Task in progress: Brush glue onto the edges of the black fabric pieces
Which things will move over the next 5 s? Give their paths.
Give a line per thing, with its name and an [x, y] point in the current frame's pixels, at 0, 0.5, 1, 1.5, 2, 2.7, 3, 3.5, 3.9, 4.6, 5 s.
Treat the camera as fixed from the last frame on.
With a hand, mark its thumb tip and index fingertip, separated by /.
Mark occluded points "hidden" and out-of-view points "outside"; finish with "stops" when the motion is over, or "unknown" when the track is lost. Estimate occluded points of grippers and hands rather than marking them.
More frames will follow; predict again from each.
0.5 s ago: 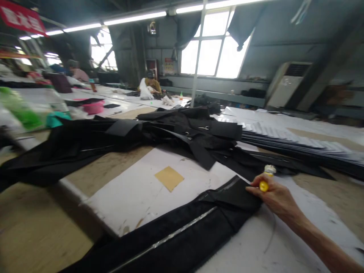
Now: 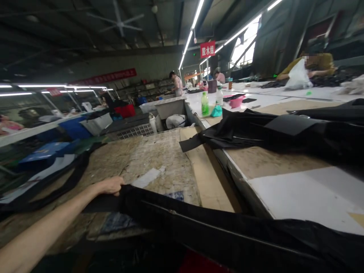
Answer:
yellow-handled glue brush: outside [218, 171] [229, 179] [212, 174] [197, 181] [187, 185] [192, 183] [190, 189] [194, 185] [197, 182] [201, 182]
long black zippered fabric piece: [222, 234] [137, 199] [134, 204] [138, 202] [136, 201] [137, 203] [136, 202] [136, 203] [137, 203] stops
left hand: [127, 193]/[119, 192] [119, 172]/[116, 173] [186, 199]/[188, 187] [182, 194]/[187, 191] [178, 197]/[185, 189] [179, 198]/[185, 191] [179, 198]/[185, 190] [180, 198]/[185, 191] [180, 199]/[186, 190] [180, 201]/[189, 190] [180, 204]/[191, 189]

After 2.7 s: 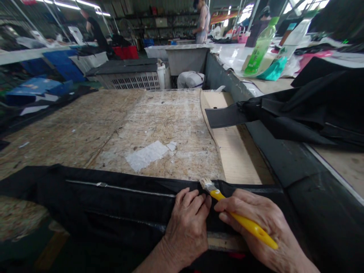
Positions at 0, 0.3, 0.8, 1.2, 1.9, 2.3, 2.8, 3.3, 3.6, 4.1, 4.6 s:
yellow-handled glue brush: [236, 213] [248, 211] [239, 220] [254, 219] [258, 208] [268, 212] [304, 222] [241, 188] [236, 182] [266, 193] [280, 225]
long black zippered fabric piece: [125, 206] [124, 205] [125, 206] [126, 206] [129, 205] [130, 205] [134, 204] [135, 204] [135, 204] [134, 208] [132, 206]
left hand: [201, 212]/[213, 202] [201, 212]/[213, 198] [203, 212]/[213, 200] [201, 213]/[213, 198] [201, 214]/[217, 198] [198, 216]/[221, 198] stops
right hand: [225, 208]/[218, 214] [233, 208]/[227, 213] [228, 215]/[219, 218] [241, 211]/[233, 216] [245, 206]/[242, 212] [254, 209]/[249, 213] [278, 206]/[267, 205] [239, 193]/[233, 194] [237, 186]/[230, 189] [257, 197]/[251, 187] [265, 223]/[258, 211]

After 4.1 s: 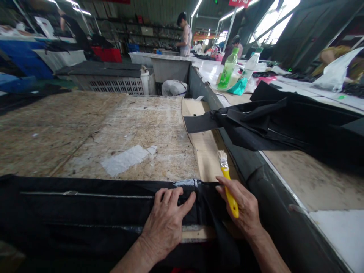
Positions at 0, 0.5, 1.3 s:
yellow-handled glue brush: [227, 184] [234, 207] [226, 210]
right hand: [222, 188]/[217, 180] [224, 207]/[219, 199] [218, 208]/[213, 209]

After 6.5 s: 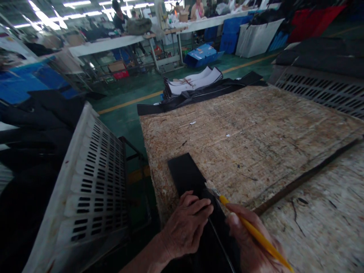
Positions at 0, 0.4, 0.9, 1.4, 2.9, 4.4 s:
yellow-handled glue brush: [247, 225] [221, 223] [228, 220] [236, 226] [239, 193] [204, 231]
long black zippered fabric piece: [210, 224] [203, 226] [208, 229] [209, 231] [213, 239] [201, 227]
right hand: [229, 212]/[226, 206] [217, 221]/[209, 210] [219, 215]/[213, 206] [225, 217]/[220, 211] [223, 188]/[224, 193] [206, 226]/[199, 227]

